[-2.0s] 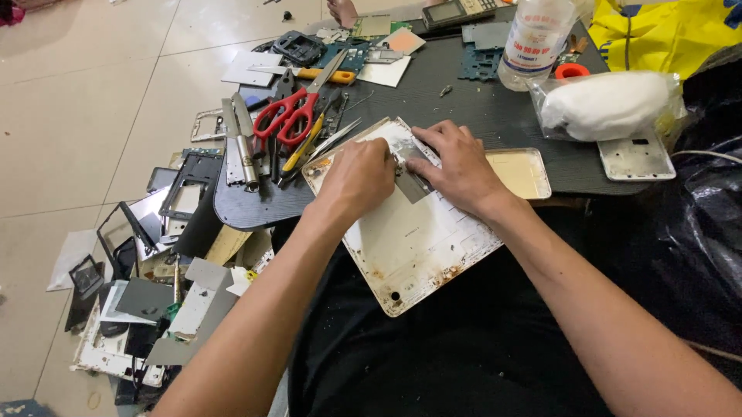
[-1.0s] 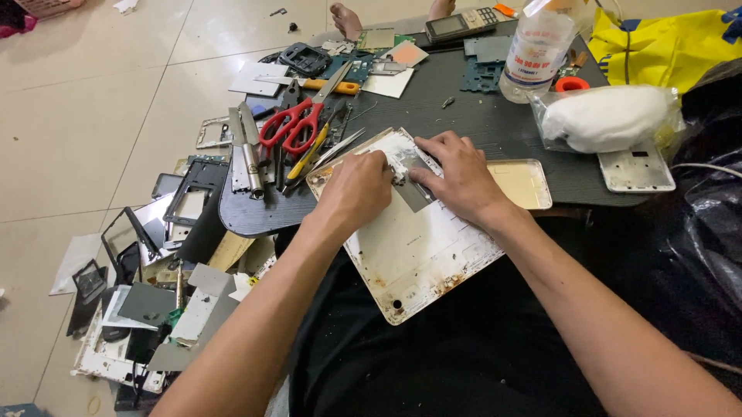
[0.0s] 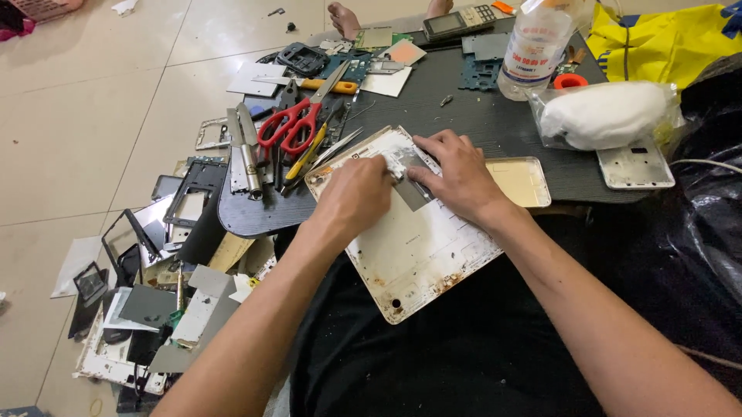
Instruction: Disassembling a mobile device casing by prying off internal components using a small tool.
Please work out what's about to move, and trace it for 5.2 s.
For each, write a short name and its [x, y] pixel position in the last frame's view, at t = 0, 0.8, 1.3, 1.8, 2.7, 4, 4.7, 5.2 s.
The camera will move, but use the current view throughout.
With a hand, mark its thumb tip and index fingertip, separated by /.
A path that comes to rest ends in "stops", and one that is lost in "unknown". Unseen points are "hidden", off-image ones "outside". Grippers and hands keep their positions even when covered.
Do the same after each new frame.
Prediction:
left hand: [388, 184]/[386, 186] [376, 175]/[370, 178] [382, 174]/[376, 178] [376, 173]/[377, 178] [384, 173]/[383, 174] [381, 170]/[381, 173] [382, 173]/[384, 176] [384, 180]/[386, 185]

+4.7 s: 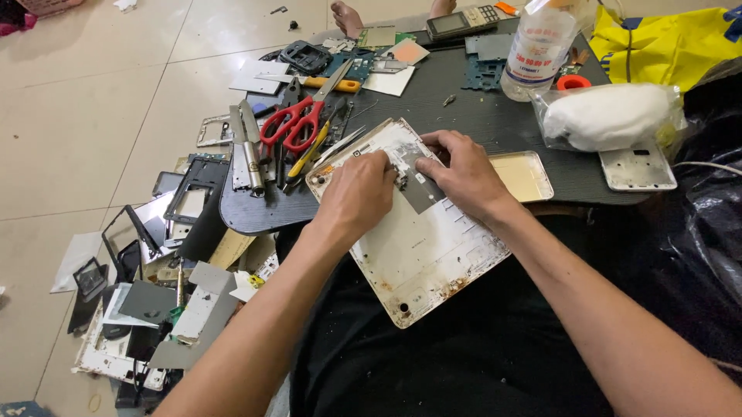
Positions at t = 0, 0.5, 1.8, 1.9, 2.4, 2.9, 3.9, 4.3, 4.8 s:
left hand: [384, 172]/[386, 175] [386, 179]/[388, 185] [381, 176]/[378, 180] [386, 182]/[385, 187] [379, 182]/[380, 187] [369, 182]/[373, 181] [385, 185]/[386, 192] [379, 177]/[378, 186] [383, 183]/[383, 189]

